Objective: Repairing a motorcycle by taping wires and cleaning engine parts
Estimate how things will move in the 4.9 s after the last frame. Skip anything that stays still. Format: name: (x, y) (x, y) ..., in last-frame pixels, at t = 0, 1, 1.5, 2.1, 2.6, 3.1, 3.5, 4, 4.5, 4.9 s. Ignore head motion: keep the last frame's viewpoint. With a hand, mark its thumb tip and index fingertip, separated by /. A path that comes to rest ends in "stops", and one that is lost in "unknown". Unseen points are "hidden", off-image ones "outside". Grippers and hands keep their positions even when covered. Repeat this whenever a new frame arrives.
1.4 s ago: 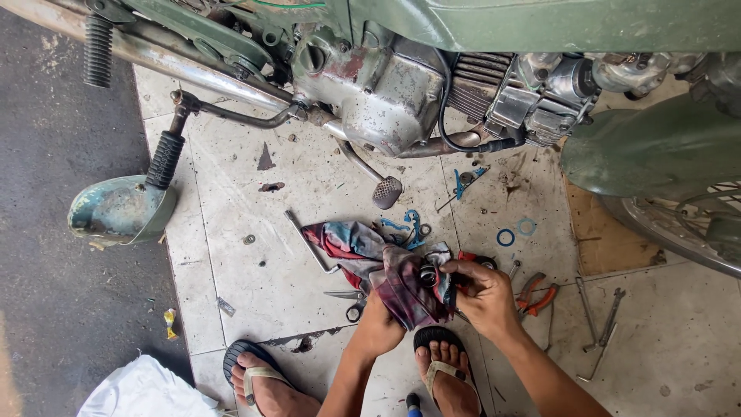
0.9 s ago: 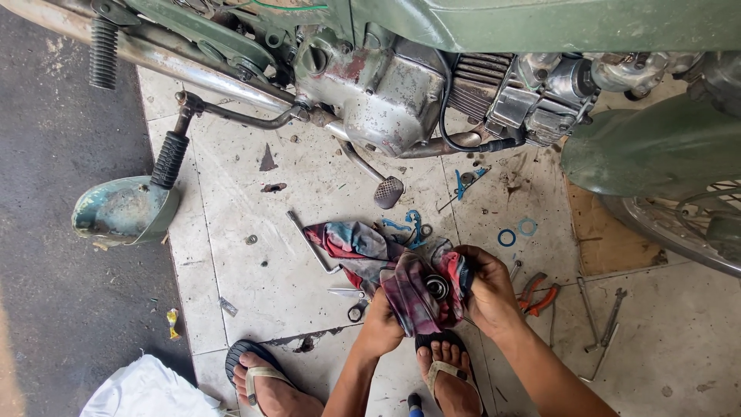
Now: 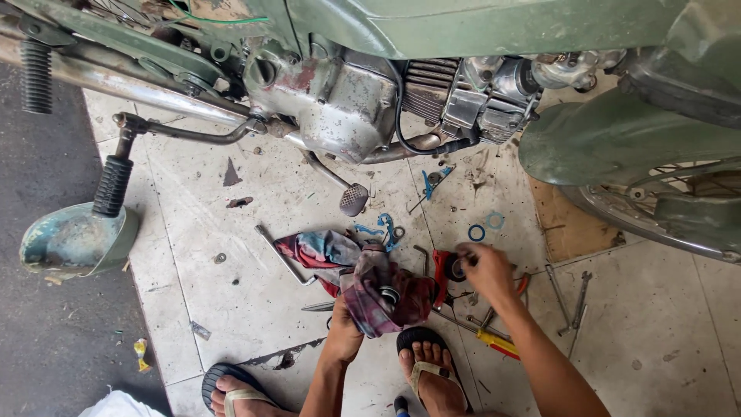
red and blue patterned rag: (361, 276) (361, 274) (361, 274) (357, 272) (344, 261) stops
round metal engine part: (389, 295) (405, 286) (406, 281) (406, 281) (399, 294) (399, 294) (397, 289) (395, 290) (401, 292) (408, 282)
light blue gasket: (494, 220) (402, 284) (399, 281) (402, 281) (399, 294) (399, 294) (394, 288) (392, 291) hidden hidden
dark blue sealing ring: (476, 233) (476, 233) (476, 233) (476, 233) (476, 233) (482, 234) (405, 286) (396, 289) (400, 291) (408, 282)
left hand: (377, 312)/(379, 295) (390, 298)/(389, 286) (387, 299)/(387, 280) (358, 302)/(356, 294) (387, 297)/(398, 287) (388, 298)/(397, 285) (385, 292)/(394, 280) (386, 294)/(396, 279) (392, 293)/(399, 281) (396, 285)/(403, 275)
right hand: (466, 261)/(458, 243) (416, 285)/(414, 277) (414, 292)/(411, 272) (412, 299)/(412, 276) (414, 297)/(414, 276) (485, 242)/(481, 224) (418, 285)/(417, 273) (407, 305)/(401, 280) (405, 307)/(402, 277) (411, 299)/(407, 262)

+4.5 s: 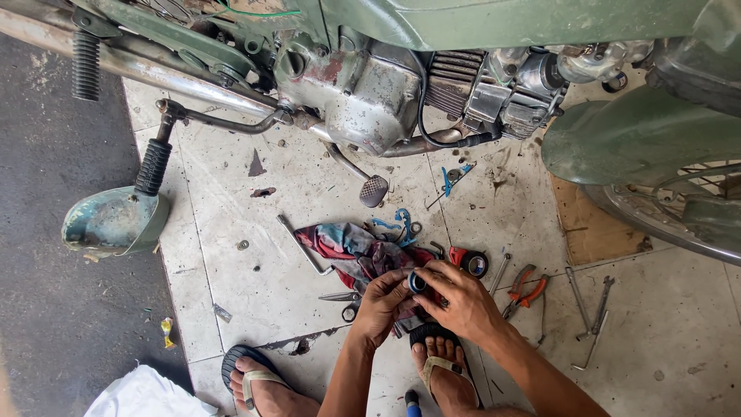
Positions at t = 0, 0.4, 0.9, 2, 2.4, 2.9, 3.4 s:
round metal engine part: (417, 283) (424, 273) hidden (475, 153) (480, 211) (532, 207) (532, 207)
dark blue sealing ring: (416, 281) (424, 273) hidden (474, 153) (480, 211) (532, 207) (532, 207)
red utility knife: (456, 257) (456, 257) (456, 257) (456, 257) (456, 257) (487, 219) (509, 175)
left hand: (407, 284)/(415, 273) (411, 276)/(419, 267) (416, 268)/(421, 272) (352, 279)/(358, 274) (361, 254)/(361, 244) (411, 196)/(407, 184) (425, 162)/(422, 152)
right hand: (420, 299)/(417, 269) (426, 291)/(423, 254) (520, 155)/(529, 141) (472, 158)/(468, 148) (475, 212)/(472, 207) (429, 236)/(425, 235) (468, 182)/(461, 165)

